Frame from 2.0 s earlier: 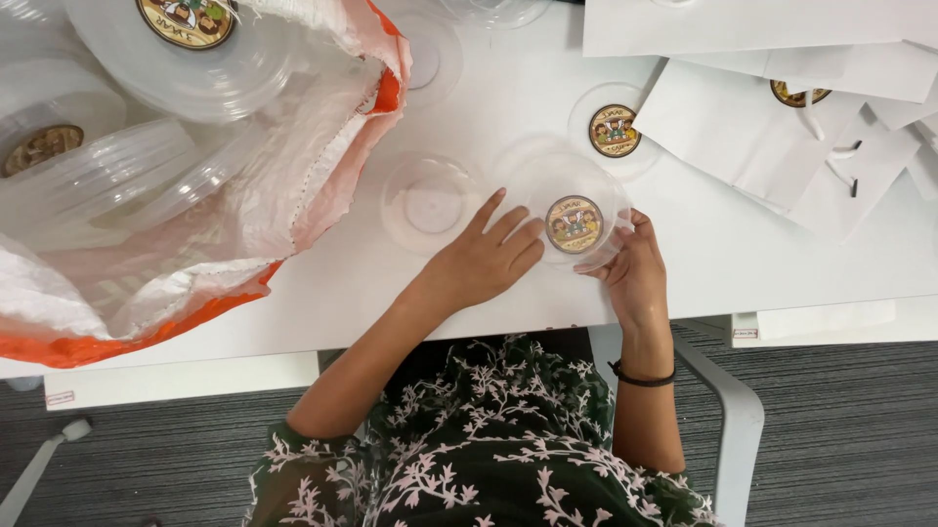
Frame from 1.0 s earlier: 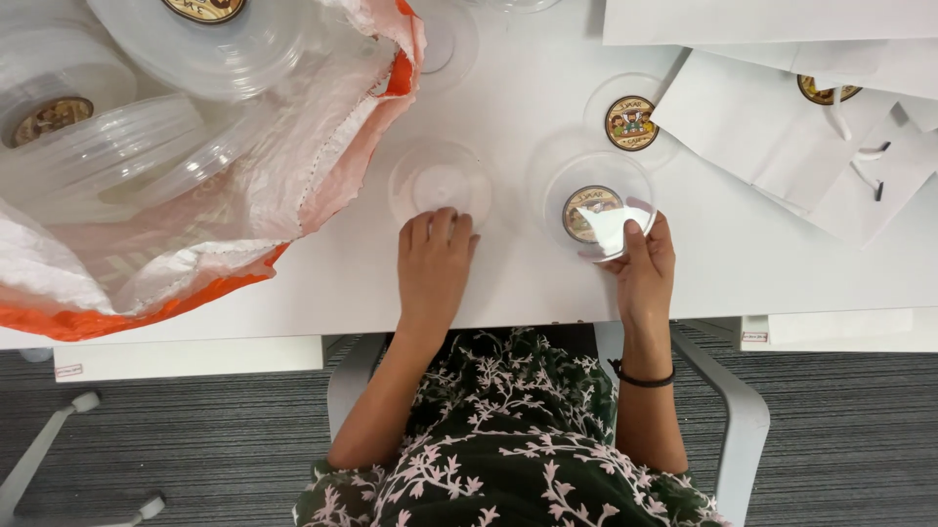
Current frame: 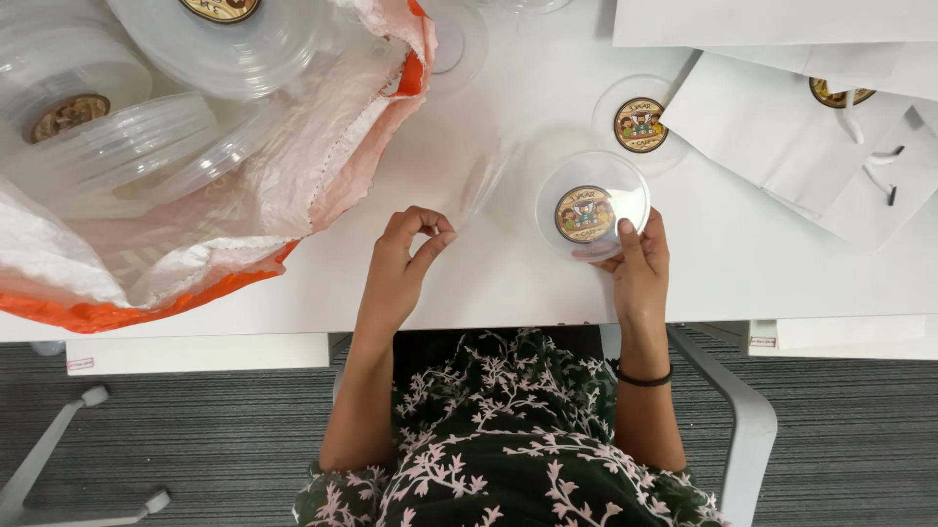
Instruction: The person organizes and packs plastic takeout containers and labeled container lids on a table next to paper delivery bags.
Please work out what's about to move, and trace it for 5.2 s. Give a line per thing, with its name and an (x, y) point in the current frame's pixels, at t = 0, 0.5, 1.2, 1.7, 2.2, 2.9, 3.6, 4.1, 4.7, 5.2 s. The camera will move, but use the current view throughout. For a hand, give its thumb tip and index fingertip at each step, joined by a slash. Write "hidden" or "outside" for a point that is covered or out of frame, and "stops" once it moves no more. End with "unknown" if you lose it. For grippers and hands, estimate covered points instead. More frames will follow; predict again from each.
stack of small clear labeled lids: (589, 208) (586, 208) (572, 215) (555, 214) (533, 221) (534, 216) (540, 206) (531, 212) (527, 226) (524, 233)
small clear labeled lid: (481, 181) (476, 177) (449, 161) (443, 167) (503, 199) (533, 211) (540, 205) hidden hidden hidden
small clear labeled lid: hidden (465, 171) (440, 161) (441, 171) (441, 171) (441, 171) (422, 177) (519, 206) (526, 226) (521, 235)
left hand: (449, 236)/(444, 232) (422, 207)/(434, 208) (455, 222)/(451, 204) (449, 223)/(444, 214) (483, 256)/(482, 244) (516, 265)/(548, 244) (439, 232)/(434, 222) (502, 266)/(498, 252) (519, 227)/(476, 159) (512, 215)/(499, 186)
right hand: (626, 218)/(620, 203) (624, 219)/(615, 207) (608, 220)/(604, 195) (594, 217)/(589, 191) (568, 213)/(557, 188) (600, 206)/(562, 187) (570, 212)/(570, 181) (566, 217)/(564, 185) (597, 210)/(560, 190) (575, 221)/(562, 198)

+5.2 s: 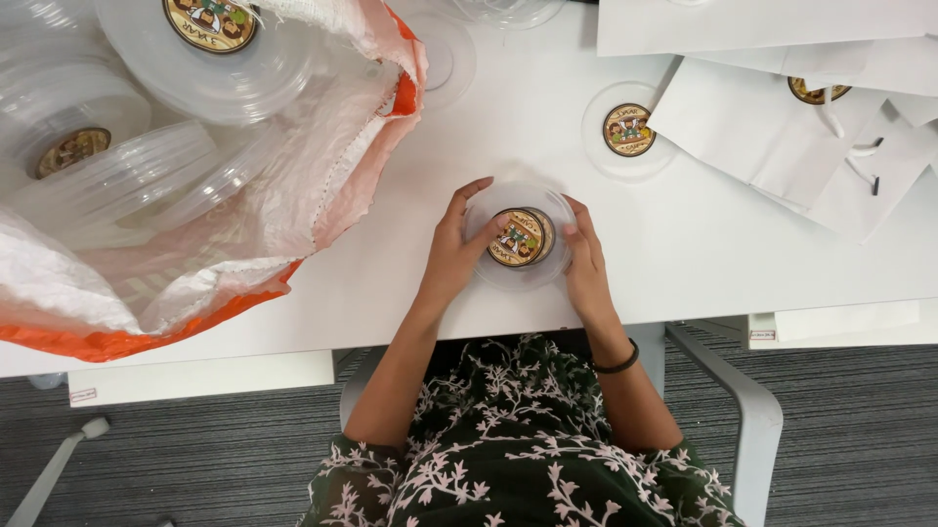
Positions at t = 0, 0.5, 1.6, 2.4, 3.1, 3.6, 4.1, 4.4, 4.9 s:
stack of small clear labeled lids: (519, 236) (529, 237) (499, 200) (501, 206) (522, 216) (535, 203) (542, 199) (549, 194) (537, 204)
small clear labeled lid: (516, 237) (529, 237) (499, 197) hidden hidden hidden hidden hidden hidden
small clear labeled lid: (629, 130) (629, 130) (604, 166) (504, 203) (520, 218) (534, 203) (542, 198) (549, 192) (538, 203)
small clear labeled lid: (438, 63) (438, 63) (438, 63) (438, 63) (438, 63) (434, 62) (436, 126) (428, 152) (511, 182)
left hand: (506, 218)/(493, 189) (513, 239)/(499, 195) (477, 206)/(460, 174) (481, 213)/(464, 166) (507, 229)/(476, 166) (481, 137)/(470, 94) (432, 186)/(439, 177) (445, 216)/(440, 206) (450, 211)/(453, 208)
right hand: (569, 222)/(556, 200) (572, 214)/(561, 194) (604, 226)/(613, 218) (523, 261)/(529, 248) (558, 223)/(564, 185) (561, 219)/(563, 181) (569, 215)/(567, 182) (572, 212)/(574, 176) (567, 219)/(571, 179)

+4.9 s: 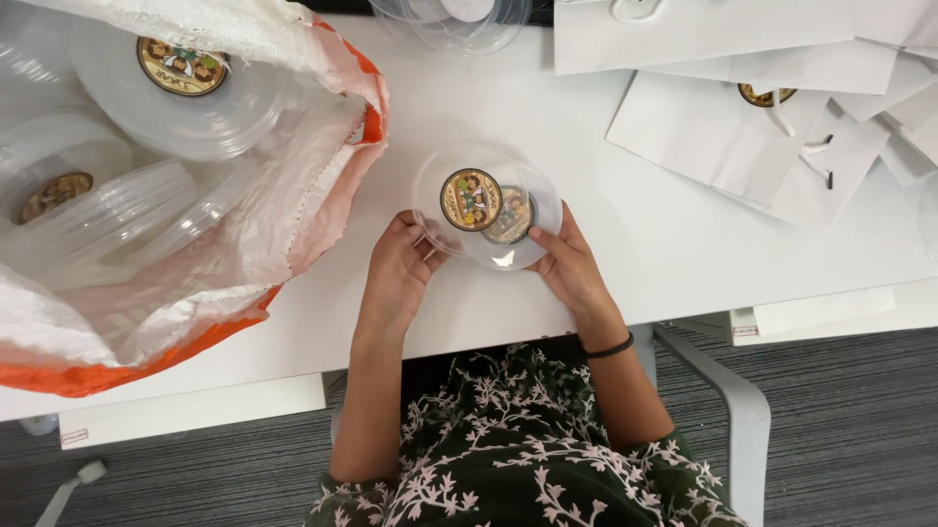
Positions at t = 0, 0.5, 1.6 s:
small clear labeled lid: (469, 199) (493, 213) (496, 231)
left hand: (420, 229)/(423, 225) (485, 223)/(445, 182) (481, 247)/(468, 210)
right hand: (535, 229)/(538, 190) (532, 229)/(529, 196) (522, 243)/(529, 197)

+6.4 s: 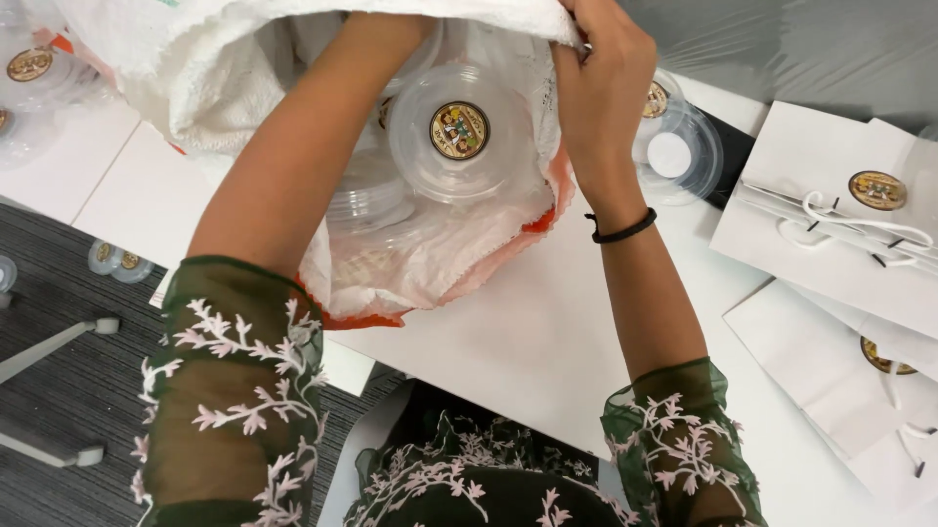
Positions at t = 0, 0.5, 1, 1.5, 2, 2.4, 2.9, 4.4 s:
large clear labeled lid: (668, 154) (668, 154) (668, 154) (684, 142) (677, 287) (666, 301) (655, 299) (650, 301)
small clear labeled lid: (654, 100) (654, 100) (654, 100) (654, 100) (654, 100) (660, 99) (660, 128) (649, 131)
right hand: (559, 28)/(560, 3) (499, 86)/(505, 58) (596, 225)/(615, 176) (638, 316)/(645, 296) (715, 337)/(715, 313) (696, 335)/(702, 310) (687, 329)/(705, 308) (679, 332)/(702, 311)

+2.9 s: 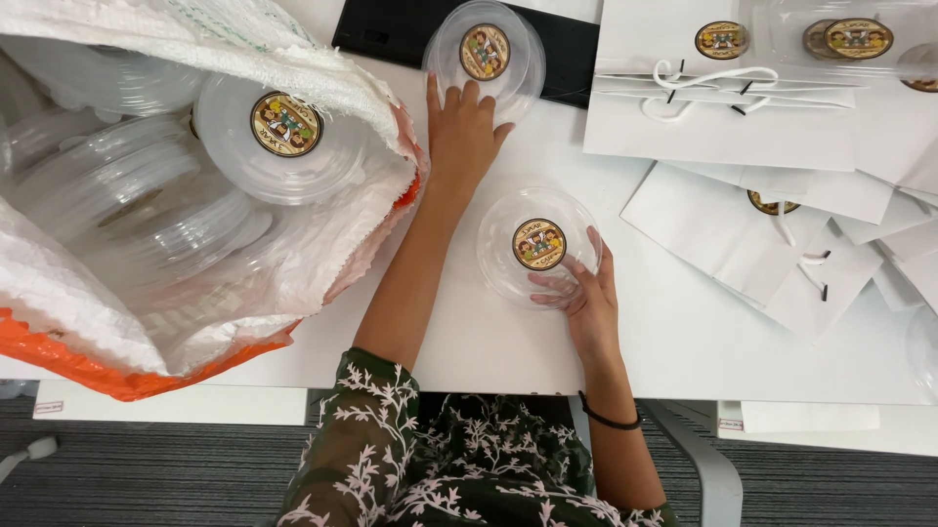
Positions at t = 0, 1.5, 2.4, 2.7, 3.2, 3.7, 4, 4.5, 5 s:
small clear labeled lid: (484, 53) (476, 59) (568, 28) (594, 35) (654, 50) stops
large clear labeled lid: (487, 76) (487, 76) (487, 76) (487, 76) (560, 131) (530, 242) (537, 254) (537, 254) (522, 275)
left hand: (499, 125)/(485, 103) (490, 100)/(498, 67) (542, 42)/(543, 25) (519, 96)/(505, 57) (535, 161)/(538, 134) (555, 306)/(567, 276) (560, 315)/(571, 292) (570, 313)/(578, 290) (477, 251)/(473, 223)
right hand: (578, 262)/(592, 230) (574, 266)/(592, 232) (573, 266)/(587, 233) (577, 267)/(590, 232) (584, 267)/(582, 235) (599, 264)/(579, 237) (605, 264)/(577, 240) (581, 272)/(577, 240) (574, 285)/(570, 248)

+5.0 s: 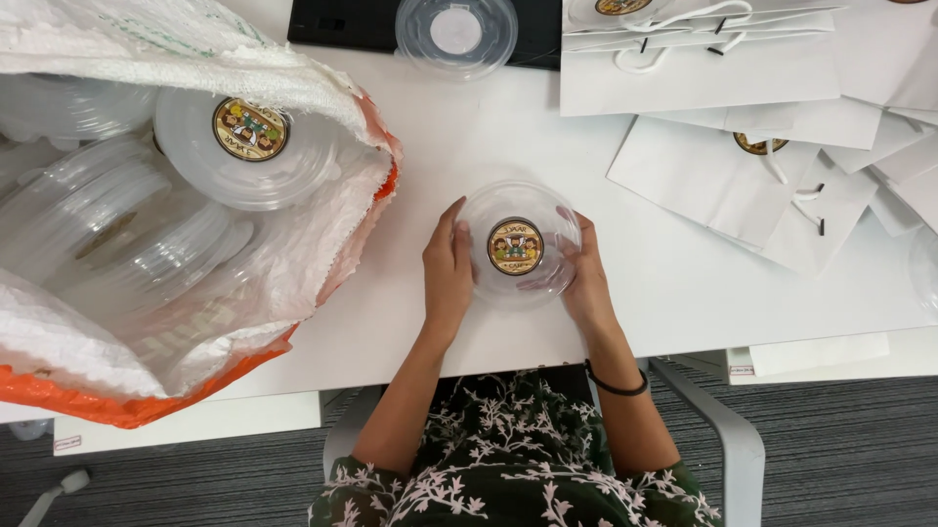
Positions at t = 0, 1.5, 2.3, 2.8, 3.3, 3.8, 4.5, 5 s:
large clear labeled lid: (514, 246) (484, 207) (502, 224) stops
large clear labeled lid: (456, 29) (475, 31) (540, 103) (526, 60) (500, 10) (477, 12) (428, 30) outside
clear labeled lid: hidden hidden (548, 112) (533, 75) (500, 16) (475, 17) (427, 35) (484, 40)
left hand: (467, 226)/(460, 199) (457, 209)/(425, 180) (481, 213)/(452, 182) (474, 47)/(489, 34) (499, 84)/(491, 44) (480, 85)/(470, 43) (467, 74)/(470, 72) (452, 79)/(465, 79)
right hand: (568, 251)/(561, 215) (527, 51)/(535, 45) (582, 33)/(585, 35) outside (481, 56)/outside (472, 73)/(481, 10) (467, 69)/(462, 44) (644, 13)/(660, 7)

